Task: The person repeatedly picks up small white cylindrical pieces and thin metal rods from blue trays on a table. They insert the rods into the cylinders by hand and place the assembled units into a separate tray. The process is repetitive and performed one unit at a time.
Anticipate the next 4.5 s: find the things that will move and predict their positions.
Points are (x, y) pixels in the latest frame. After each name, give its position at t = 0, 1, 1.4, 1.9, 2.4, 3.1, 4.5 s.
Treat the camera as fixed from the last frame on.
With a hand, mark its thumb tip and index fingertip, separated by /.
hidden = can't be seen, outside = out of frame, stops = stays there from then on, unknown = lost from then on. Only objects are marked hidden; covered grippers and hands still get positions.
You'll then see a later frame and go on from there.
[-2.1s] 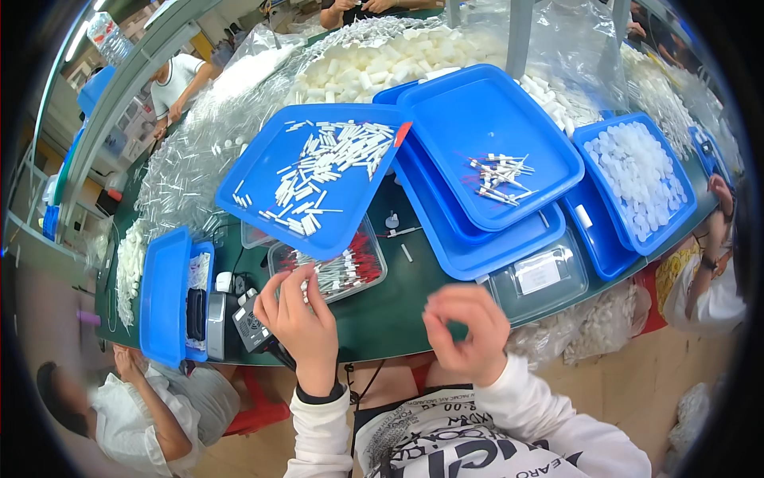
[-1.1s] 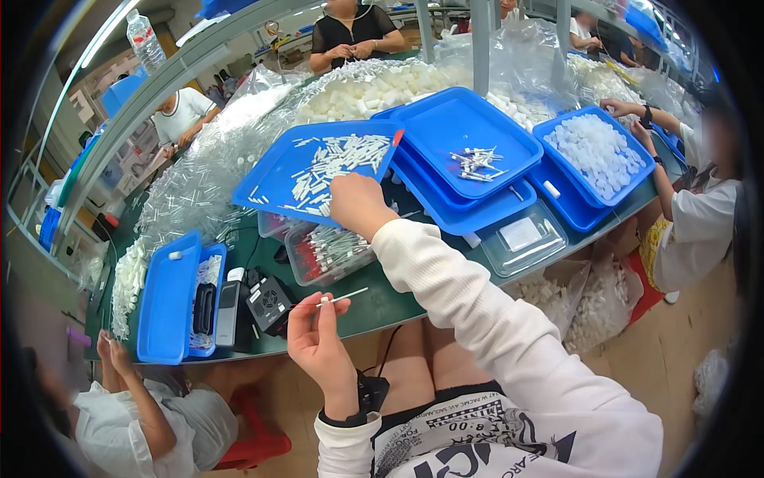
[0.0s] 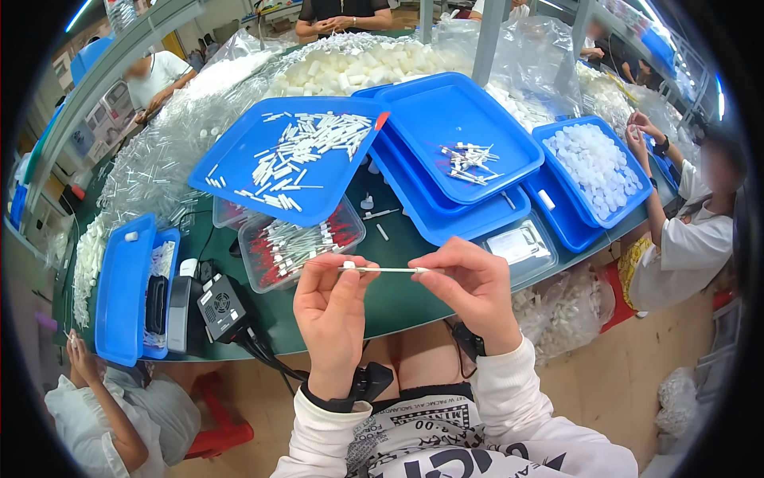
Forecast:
thin rod with white plug and red wire: (377, 269) (399, 309) (401, 315) (406, 319) (415, 330) (423, 319) hidden
small white tube: (421, 271) (413, 306) (420, 311) (428, 317) (424, 326) (436, 316) hidden
left hand: (346, 275)/(342, 257) (393, 313)/(389, 305) (398, 318)/(391, 307) (399, 322)/(394, 312) (407, 330)/(406, 327) (417, 321)/(412, 310) (289, 252)/(282, 242)
right hand: (424, 279)/(415, 264) (420, 310)/(419, 302) (426, 314)/(422, 308) (437, 321)/(433, 306) (431, 331)/(429, 323) (449, 317)/(443, 311) (434, 128)/(431, 101)

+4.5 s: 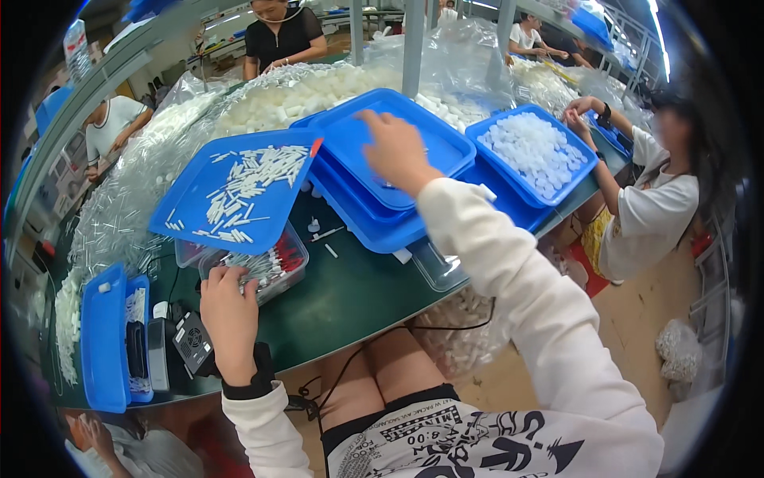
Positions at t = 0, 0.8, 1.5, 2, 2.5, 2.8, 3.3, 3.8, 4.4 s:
thin rod with white plug and red wire: hidden hidden (359, 288) (375, 289) (365, 298) (358, 280) (353, 262) (356, 267) (403, 152)
small white tube: hidden hidden (374, 280) (389, 282) (391, 289) (386, 268) (365, 255) (393, 189) (411, 149)
left hand: (250, 283)/(242, 274) (251, 274)/(248, 268) (342, 300)/(348, 287) (357, 302)/(365, 288) (367, 308)/(368, 286) (336, 297)/(340, 277) (344, 274)/(347, 251) (347, 276)/(348, 257) (249, 275)/(247, 266)
right hand: (366, 145)/(360, 121) (262, 196)/(257, 191) (381, 287)/(373, 273) (397, 286)/(389, 274) (391, 293)/(388, 285) (389, 271)/(388, 263) (368, 258)/(367, 247) (369, 259)/(365, 255) (402, 153)/(407, 148)

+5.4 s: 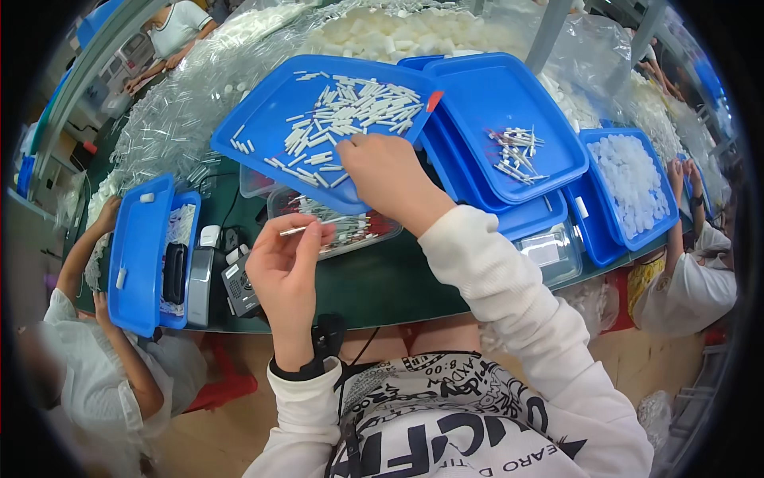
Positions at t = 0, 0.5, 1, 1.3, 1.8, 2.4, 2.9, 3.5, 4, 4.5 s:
thin rod with white plug and red wire: (308, 226) (399, 259) (440, 276) (437, 262) (439, 275) (437, 272) (438, 279) (522, 142) hidden hidden
small white tube: hidden (447, 256) (480, 275) (471, 260) (463, 266) (453, 274) (459, 274) (533, 143) hidden hidden
left hand: (314, 225)/(312, 220) (401, 268)/(392, 259) (441, 284)/(446, 267) (433, 277)/(430, 250) (425, 280)/(433, 265) (432, 280)/(433, 265) (430, 281)/(435, 269) (328, 221)/(320, 209) (314, 226)/(313, 219) (292, 255)/(292, 253)
right hand: (355, 170)/(349, 162) (452, 266)/(444, 247) (485, 279)/(478, 264) (476, 267)/(476, 254) (471, 272)/(476, 262) (460, 278)/(466, 269) (462, 280)/(458, 267) (524, 147)/(527, 134) (337, 152)/(328, 141) (327, 157)/(327, 155)

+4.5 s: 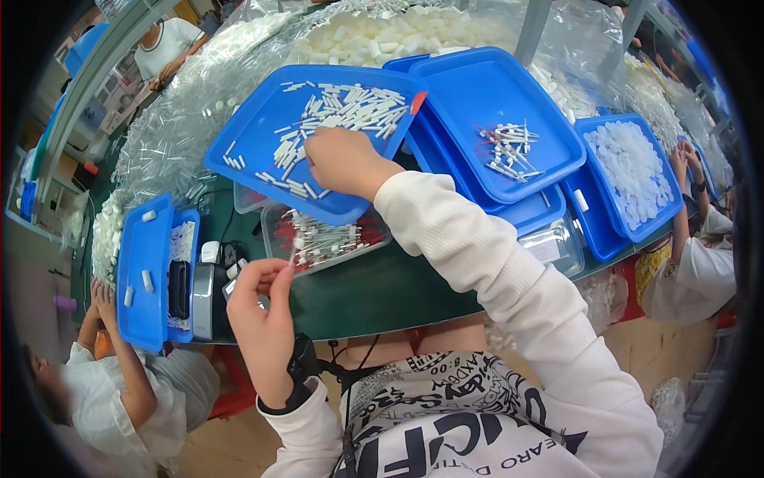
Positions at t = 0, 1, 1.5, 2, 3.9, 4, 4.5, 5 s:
thin rod with white plug and red wire: (291, 257) (400, 263) (419, 269) (425, 266) (445, 297) (444, 297) (436, 256) hidden
small white tube: hidden (449, 258) (461, 265) (459, 262) (450, 295) (450, 295) (447, 251) hidden
left hand: (286, 267)/(286, 265) (409, 268)/(392, 257) (433, 276)/(420, 265) (421, 281)/(419, 255) (430, 301)/(437, 292) (429, 300)/(436, 291) (392, 267)/(393, 253) (315, 237)/(309, 225)
right hand: (319, 166)/(319, 164) (453, 266)/(442, 246) (470, 274)/(463, 258) (463, 270)/(464, 256) (456, 300)/(453, 287) (455, 300)/(452, 287) (465, 250)/(464, 243) (482, 111)/(481, 99)

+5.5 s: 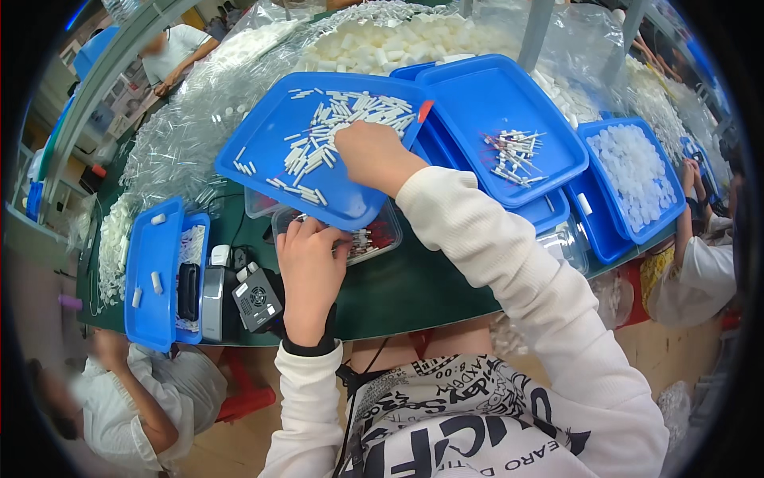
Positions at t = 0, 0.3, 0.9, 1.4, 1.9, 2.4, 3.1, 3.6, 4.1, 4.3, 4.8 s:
thin rod with white plug and red wire: hidden (330, 255) (432, 279) (440, 292) (437, 283) (441, 254) (440, 281) (446, 286) (464, 220) (514, 129) hidden
small white tube: hidden hidden (459, 268) (470, 285) (474, 277) (469, 251) (453, 281) (471, 283) (474, 219) (524, 128) hidden
left hand: (342, 245)/(340, 239) (341, 253)/(344, 245) (446, 280)/(448, 271) (455, 289)/(458, 283) (450, 289)/(453, 270) (420, 275)/(424, 250) (429, 283)/(433, 272) (438, 289)/(440, 277) (394, 264)/(390, 234) (331, 237)/(322, 232) (344, 239)/(340, 233)
right hand: (350, 160)/(344, 155) (386, 135)/(386, 127) (466, 272)/(460, 257) (480, 287)/(478, 276) (471, 282)/(467, 270) (463, 259)/(465, 250) (457, 288)/(461, 275) (464, 291)/(470, 263) (483, 227)/(483, 217) (519, 131)/(521, 125) (359, 139)/(360, 130)

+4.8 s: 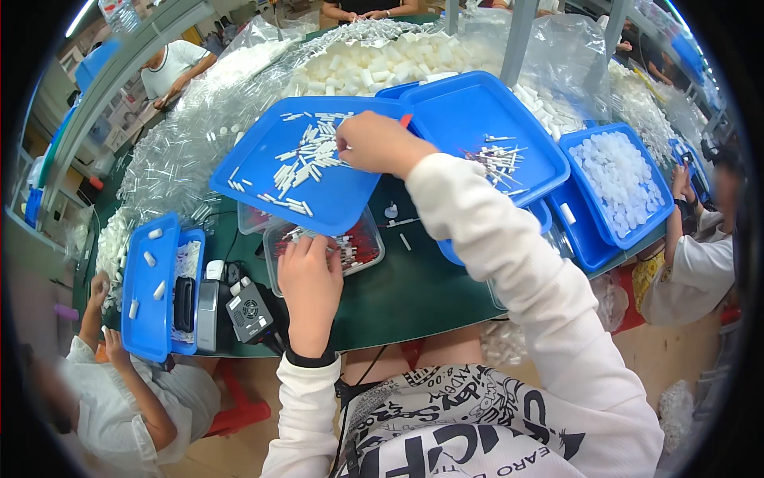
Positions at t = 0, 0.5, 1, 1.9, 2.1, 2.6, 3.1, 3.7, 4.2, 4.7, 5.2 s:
thin rod with white plug and red wire: hidden (310, 269) (400, 281) (411, 299) (416, 301) (424, 311) (423, 302) (488, 133) hidden hidden hidden
small white tube: hidden (343, 154) (447, 269) (433, 294) (433, 295) (437, 306) (431, 301) (496, 133) hidden hidden hidden
small white tube: hidden hidden hidden hidden hidden hidden hidden hidden hidden (371, 114) (402, 264)
left hand: (333, 253)/(328, 248) (313, 266)/(312, 271) (391, 293)/(391, 278) (411, 304)/(408, 288) (413, 310)/(411, 292) (406, 315)/(415, 303) (411, 304)/(418, 288) (331, 244)/(329, 238) (327, 251)/(331, 238) (317, 249)/(317, 240) (352, 274)/(360, 257)
right hand: (347, 157)/(348, 149) (352, 152)/(354, 145) (446, 278)/(434, 266) (438, 297)/(442, 289) (436, 299)/(440, 291) (440, 309)/(446, 301) (432, 306)/(429, 286) (491, 139)/(495, 129) (368, 134)/(362, 130) (370, 116)/(369, 112) (410, 271)/(403, 255)

